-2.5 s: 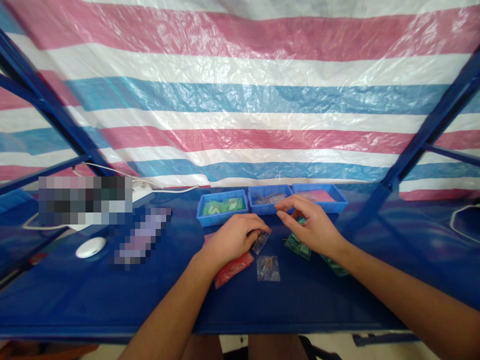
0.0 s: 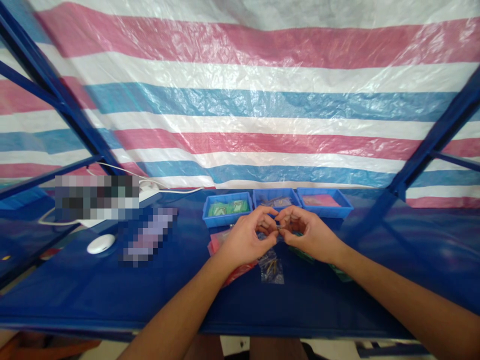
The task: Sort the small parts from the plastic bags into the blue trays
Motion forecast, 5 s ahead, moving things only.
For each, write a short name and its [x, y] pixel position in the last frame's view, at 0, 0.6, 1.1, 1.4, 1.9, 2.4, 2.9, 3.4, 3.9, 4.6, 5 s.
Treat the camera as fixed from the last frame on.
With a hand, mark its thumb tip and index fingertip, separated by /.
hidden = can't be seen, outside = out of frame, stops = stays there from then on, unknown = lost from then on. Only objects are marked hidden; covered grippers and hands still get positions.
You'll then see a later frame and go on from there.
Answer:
small clear bag of parts: [277, 230] [278, 229] [277, 229] [278, 229] [279, 220] [277, 218] [279, 213] [274, 214] [280, 200] stops
left hand: [277, 237]/[280, 218] [280, 237]/[278, 215] [276, 238]/[279, 217] [277, 237]/[279, 217] [285, 240]/[287, 217] [277, 223]/[279, 214] [282, 231]/[281, 205] [272, 219]/[275, 215] [267, 213]/[264, 198] [272, 240]/[279, 230] [267, 230]/[280, 227]
right hand: [281, 234]/[277, 222] [283, 235]/[279, 224] [282, 237]/[277, 226] [279, 236]/[279, 227] [286, 215]/[286, 210] [280, 223]/[280, 218] [284, 216]/[283, 203] [286, 216]/[278, 214] [288, 206]/[286, 208] [288, 208]/[286, 212] [285, 211]/[283, 215]

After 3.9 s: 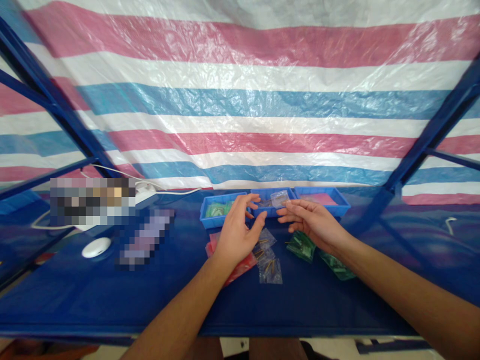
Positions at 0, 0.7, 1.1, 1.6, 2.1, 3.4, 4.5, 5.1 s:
small clear bag of parts: [267, 239] [264, 239] [268, 239] [273, 229] [273, 222] [276, 224] [275, 222] [273, 204]
left hand: [265, 213]/[261, 198] [270, 240]/[277, 230] [265, 230]/[278, 226] [274, 224]/[273, 215] [272, 225]/[271, 212] [273, 229]/[273, 210] [276, 223]/[272, 209] [262, 208]/[260, 205]
right hand: [286, 206]/[283, 208] [285, 207]/[283, 211] [282, 210]/[281, 215] [276, 226]/[275, 221] [276, 229]/[276, 217] [277, 227]/[275, 219] [276, 228]/[277, 218] [283, 211]/[277, 204]

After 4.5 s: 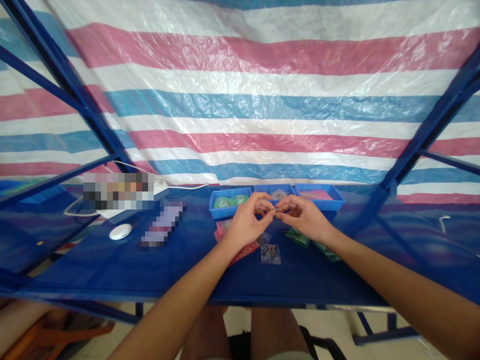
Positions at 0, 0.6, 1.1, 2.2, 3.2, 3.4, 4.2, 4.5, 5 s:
small clear bag of parts: [275, 211] [274, 196] [278, 194] [278, 194] [278, 194] [278, 194] hidden hidden hidden
small clear bag of metal pins: [271, 254] [271, 254] [271, 254] [273, 235] [275, 210] [276, 211] [277, 216] stops
left hand: [276, 213]/[273, 200] [264, 199]/[263, 198] [265, 206]/[264, 211] [274, 216]/[280, 215] [278, 218]/[280, 209] [276, 215]/[279, 206] [273, 221]/[275, 206] [277, 223]/[279, 206] [277, 223]/[279, 206]
right hand: [276, 217]/[278, 209] [283, 202]/[278, 197] [272, 256]/[263, 235] [273, 245]/[269, 234] [283, 214]/[286, 211] [280, 215]/[283, 206] [278, 217]/[278, 202] [278, 224]/[275, 202] [279, 224]/[275, 200]

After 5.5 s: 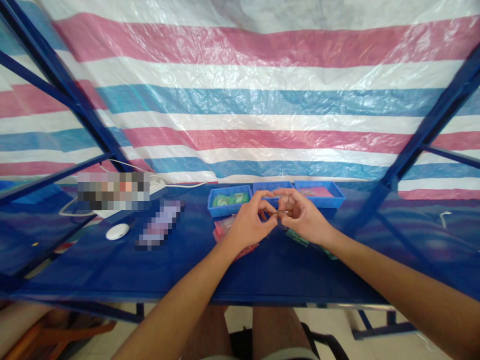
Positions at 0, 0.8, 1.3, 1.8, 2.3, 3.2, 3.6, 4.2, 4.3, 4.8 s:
small clear bag of metal pins: [278, 213] [276, 212] [274, 207] [275, 204] [274, 206] [275, 205] [275, 205] [277, 193] stops
left hand: [276, 219]/[276, 198] [272, 212]/[272, 196] [268, 212]/[273, 197] [275, 209]/[277, 204] [275, 209]/[274, 207] [276, 210]/[276, 207] [272, 208]/[273, 211] [269, 206]/[269, 198] [268, 207]/[269, 203] [277, 236]/[276, 223]
right hand: [277, 218]/[276, 196] [276, 212]/[272, 200] [276, 210]/[277, 204] [281, 202]/[277, 197] [276, 211]/[278, 207] [280, 208]/[275, 206] [280, 205]/[276, 202] [283, 201]/[279, 194] [284, 199]/[279, 189] [282, 204]/[282, 182]

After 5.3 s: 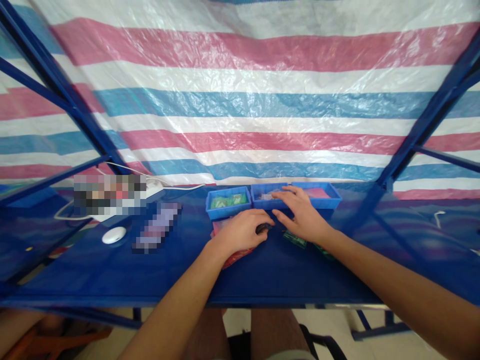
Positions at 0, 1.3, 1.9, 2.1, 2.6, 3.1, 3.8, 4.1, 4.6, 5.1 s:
small clear bag of parts: [263, 228] [269, 210] [271, 214] [271, 212] [274, 210] [273, 213] [272, 213] [272, 213] [275, 206] [271, 204]
left hand: [267, 230]/[278, 227] [269, 215]/[270, 194] [268, 220]/[272, 195] [270, 217]/[270, 194] [273, 220]/[275, 202] [269, 222]/[273, 202] [268, 223]/[273, 196] [268, 222]/[274, 198] [276, 214]/[277, 205] [271, 211]/[273, 201]
right hand: [276, 214]/[270, 196] [273, 218]/[271, 206] [272, 223]/[268, 211] [275, 221]/[269, 207] [273, 221]/[276, 212] [271, 223]/[273, 212] [271, 220]/[273, 208] [271, 223]/[271, 210] [275, 210]/[277, 205] [274, 212]/[274, 203]

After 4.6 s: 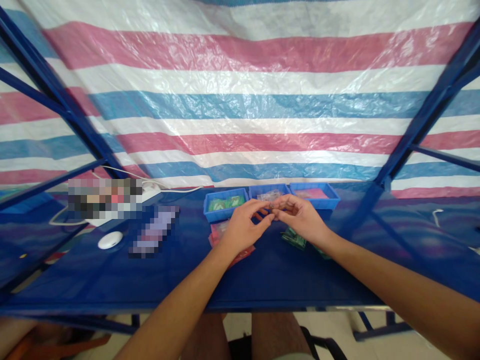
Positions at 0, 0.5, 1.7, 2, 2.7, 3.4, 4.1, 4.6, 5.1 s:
small clear bag of parts: [272, 208] [269, 206] [274, 195] [274, 195] [274, 195] [274, 195] hidden hidden hidden
green plastic bag of parts: [293, 238] [293, 238] [293, 238] [293, 238] [293, 238] [287, 234] [287, 205] [274, 204] [275, 204]
left hand: [274, 216]/[275, 207] [269, 213]/[270, 203] [264, 214]/[268, 208] [264, 216]/[268, 210] [265, 218]/[270, 213] [265, 219]/[270, 217] [272, 225]/[276, 221] [270, 214]/[262, 223] [270, 213]/[270, 210]
right hand: [273, 212]/[274, 207] [272, 214]/[272, 205] [290, 190]/[294, 187] [291, 192]/[288, 193] [284, 222]/[285, 215] [285, 244]/[281, 229] [288, 196]/[286, 198] [276, 213]/[276, 211] [273, 215]/[273, 207]

